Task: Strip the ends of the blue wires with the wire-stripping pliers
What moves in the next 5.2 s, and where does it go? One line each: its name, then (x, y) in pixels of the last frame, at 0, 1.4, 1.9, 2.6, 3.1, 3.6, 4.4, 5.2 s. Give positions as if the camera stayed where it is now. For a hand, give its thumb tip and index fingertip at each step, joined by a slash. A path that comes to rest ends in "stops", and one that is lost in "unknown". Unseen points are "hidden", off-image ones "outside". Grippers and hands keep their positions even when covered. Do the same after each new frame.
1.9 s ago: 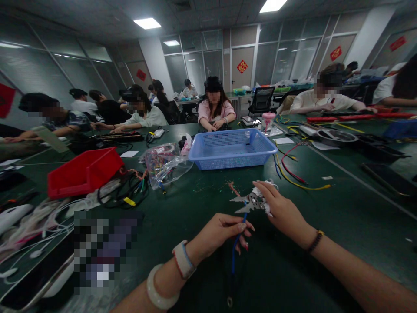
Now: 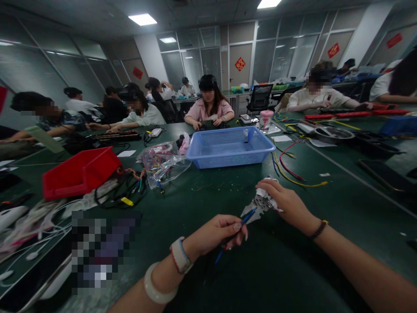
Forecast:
blue wire with ring terminal: (231, 235) (238, 240) (241, 241) (241, 242) (238, 235) (236, 234) (229, 223) (232, 224)
wire-stripping pliers with white-wrapped handles: (263, 202) (255, 201) (253, 201) (256, 202) (276, 171) (282, 136) (275, 157) (255, 193)
left hand: (245, 225)/(246, 238) (248, 227)/(250, 229) (249, 228)/(251, 230) (250, 232)/(252, 234) (247, 224)/(250, 227) (244, 222)/(249, 226) (230, 202)/(234, 211) (233, 206)/(235, 213)
right hand: (271, 201)/(257, 188) (270, 204)/(255, 186) (267, 204)/(253, 187) (267, 199)/(259, 194) (285, 173)/(282, 167) (286, 128)/(286, 132) (286, 161)/(280, 152) (271, 195)/(260, 187)

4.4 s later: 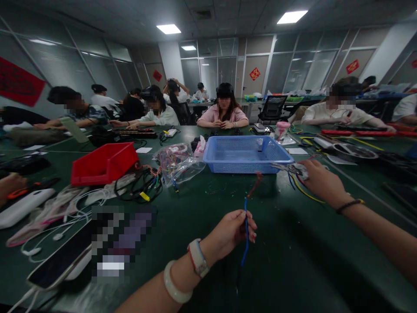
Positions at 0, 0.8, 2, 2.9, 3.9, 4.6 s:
blue wire with ring terminal: (247, 231) (250, 233) (249, 217) (242, 214) (246, 211) (245, 216)
wire-stripping pliers with white-wrapped handles: (295, 170) (271, 204) (274, 215) (278, 233) (296, 207) (280, 208)
left hand: (250, 211)/(252, 220) (253, 215)/(253, 222) (254, 213)/(257, 222) (248, 213)/(254, 218) (247, 214)/(251, 219) (244, 217)/(245, 227)
right hand: (306, 176)/(300, 166) (289, 208)/(277, 199) (272, 222)/(274, 226) (276, 249)/(276, 258) (291, 218)/(285, 217) (291, 212)/(279, 190)

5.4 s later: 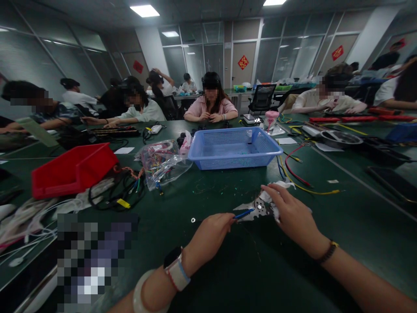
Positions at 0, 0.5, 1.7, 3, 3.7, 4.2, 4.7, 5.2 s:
blue wire with ring terminal: (235, 218) (234, 217) (234, 217) (236, 225) (239, 233) (236, 250) (240, 254) (241, 251)
wire-stripping pliers with white-wrapped handles: (264, 205) (263, 207) (263, 207) (263, 208) (262, 211) (260, 211) (261, 209) (254, 207)
left hand: (230, 221)/(235, 227) (229, 220)/(234, 226) (229, 221)/(235, 225) (237, 227)/(240, 239) (247, 241)/(250, 247) (247, 248)/(254, 251) (251, 251)/(255, 253) (252, 246)/(252, 244)
right hand: (279, 208)/(264, 188) (275, 208)/(263, 194) (273, 204)/(264, 194) (277, 200)/(267, 191) (277, 204)/(264, 196) (279, 205)/(259, 195) (277, 207)/(260, 196) (272, 213)/(253, 189)

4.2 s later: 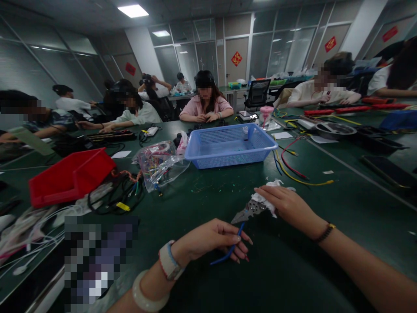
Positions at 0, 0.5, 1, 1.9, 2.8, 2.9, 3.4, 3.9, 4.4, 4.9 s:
blue wire with ring terminal: (235, 244) (239, 248) (240, 245) (242, 247) (241, 253) stops
left hand: (245, 241)/(252, 244) (249, 244)/(253, 245) (249, 239)/(250, 237) (252, 247)/(254, 245) (251, 253)/(255, 252) (251, 255)/(256, 253) stops
right hand: (275, 198)/(256, 190) (273, 201)/(257, 190) (269, 206)/(249, 185) (267, 200)/(257, 196) (267, 199)/(256, 194) (267, 199)/(258, 195) (267, 204)/(252, 192) (266, 200)/(257, 194) (269, 203)/(255, 192) (268, 200)/(261, 195)

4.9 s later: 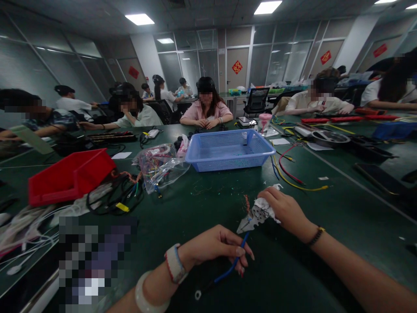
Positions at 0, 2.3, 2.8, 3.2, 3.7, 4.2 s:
blue wire with ring terminal: (238, 255) (230, 239) (230, 234) (232, 237) (234, 241) (232, 237)
wire-stripping pliers with white-wrapped handles: (261, 211) (275, 155) (267, 178) (259, 201) (254, 199) (257, 207)
left hand: (248, 255)/(253, 257) (240, 230)/(234, 229) (238, 223)/(231, 223) (239, 227)/(232, 225) (241, 229)/(233, 227) (238, 225)/(243, 219)
right hand: (266, 204)/(259, 199) (283, 159)/(275, 149) unknown

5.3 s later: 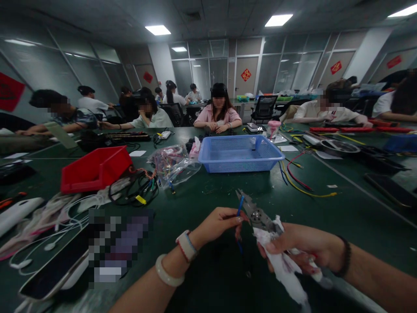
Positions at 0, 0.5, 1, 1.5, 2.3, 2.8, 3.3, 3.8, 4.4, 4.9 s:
blue wire with ring terminal: (238, 222) (234, 209) (242, 210) (243, 214) (242, 215) (241, 213) (235, 204) (232, 199) (242, 213) (244, 215)
wire-stripping pliers with white-wrapped handles: (263, 224) (264, 211) (273, 212) (274, 213) (274, 217) (269, 222) (264, 218) (280, 221) (266, 202) (267, 204)
left hand: (244, 222)/(246, 228) (237, 204)/(241, 211) (243, 211)/(251, 218) (244, 212)/(249, 226) (243, 214)/(247, 229) (242, 214)/(248, 224) (235, 203)/(236, 216) (231, 200)/(235, 208) (242, 211)/(247, 221) (243, 213)/(246, 222)
right hand: (271, 252)/(266, 260) (264, 231)/(268, 235) (273, 228)/(275, 228) (275, 226)/(276, 229) (276, 233)/(277, 234) (276, 242)/(275, 253) (268, 238)/(253, 236) (286, 239)/(277, 237) (278, 212)/(262, 189) (280, 212)/(262, 188)

